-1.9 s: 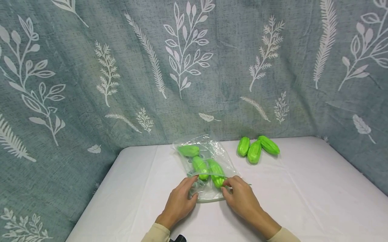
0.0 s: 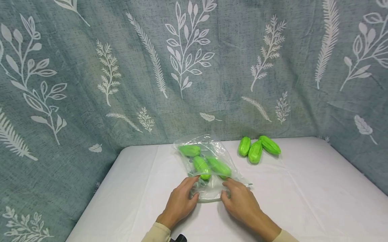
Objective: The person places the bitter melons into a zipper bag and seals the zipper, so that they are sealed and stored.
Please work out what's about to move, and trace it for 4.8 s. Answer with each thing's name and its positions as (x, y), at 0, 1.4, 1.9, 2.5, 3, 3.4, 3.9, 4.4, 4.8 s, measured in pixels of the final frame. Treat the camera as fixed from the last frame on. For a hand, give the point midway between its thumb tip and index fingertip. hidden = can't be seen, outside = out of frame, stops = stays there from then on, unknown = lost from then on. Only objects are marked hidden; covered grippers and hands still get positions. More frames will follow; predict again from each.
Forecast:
right hand: (227, 185) (223, 187) (221, 188) (228, 181) (242, 172) (250, 165) (260, 156) (258, 153) (257, 152)

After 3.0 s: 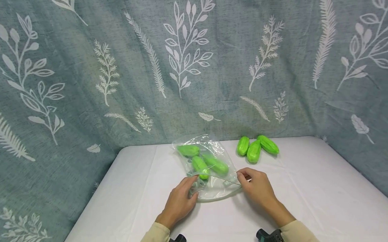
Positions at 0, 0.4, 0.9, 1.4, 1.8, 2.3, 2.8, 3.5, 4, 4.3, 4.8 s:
green bitter melon: (254, 151) (254, 151) (254, 151) (253, 150) (254, 149) (254, 149) (254, 149) (254, 152) (257, 156) (257, 158) (256, 164)
right hand: (241, 171) (249, 164) (259, 155) (257, 153) (256, 151) (256, 152) (257, 152) (260, 156) (264, 158) (264, 160) (263, 163)

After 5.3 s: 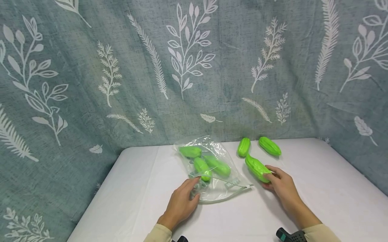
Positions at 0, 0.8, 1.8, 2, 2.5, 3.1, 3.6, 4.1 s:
green bitter melon: (258, 169) (255, 171) (252, 171) (250, 171) (248, 174) (244, 176) (240, 181) (235, 188)
right hand: (266, 168) (263, 168) (262, 168) (260, 170) (258, 173) (255, 174) (253, 178) (248, 183)

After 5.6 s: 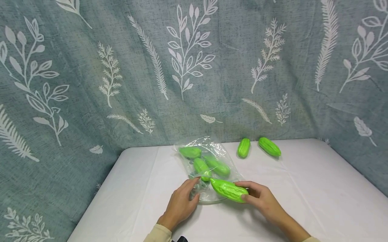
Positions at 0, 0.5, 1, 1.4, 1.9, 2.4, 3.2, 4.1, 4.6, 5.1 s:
green bitter melon: (230, 191) (228, 191) (228, 192) (229, 192) (228, 191) (228, 192) (228, 192) (225, 191) (223, 190) (221, 186)
right hand: (240, 187) (239, 189) (236, 189) (236, 190) (237, 190) (237, 190) (236, 190) (232, 190) (228, 189) (225, 187)

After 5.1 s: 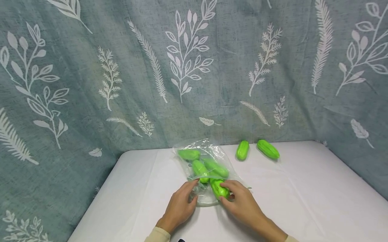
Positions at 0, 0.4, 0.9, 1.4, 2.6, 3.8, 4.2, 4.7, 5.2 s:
green bitter melon: (219, 188) (218, 186) (216, 184) (213, 181) (212, 180) (208, 169) (206, 165) stops
right hand: (223, 189) (222, 187) (221, 186) (219, 186) (218, 195) (216, 189) (215, 186) (213, 186) (220, 180)

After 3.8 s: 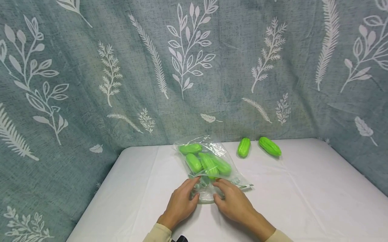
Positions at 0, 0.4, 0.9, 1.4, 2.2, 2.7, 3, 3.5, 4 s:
right hand: (217, 187) (216, 184) (215, 183) (222, 177) (243, 169) (249, 167) (252, 163) (251, 159) (250, 157)

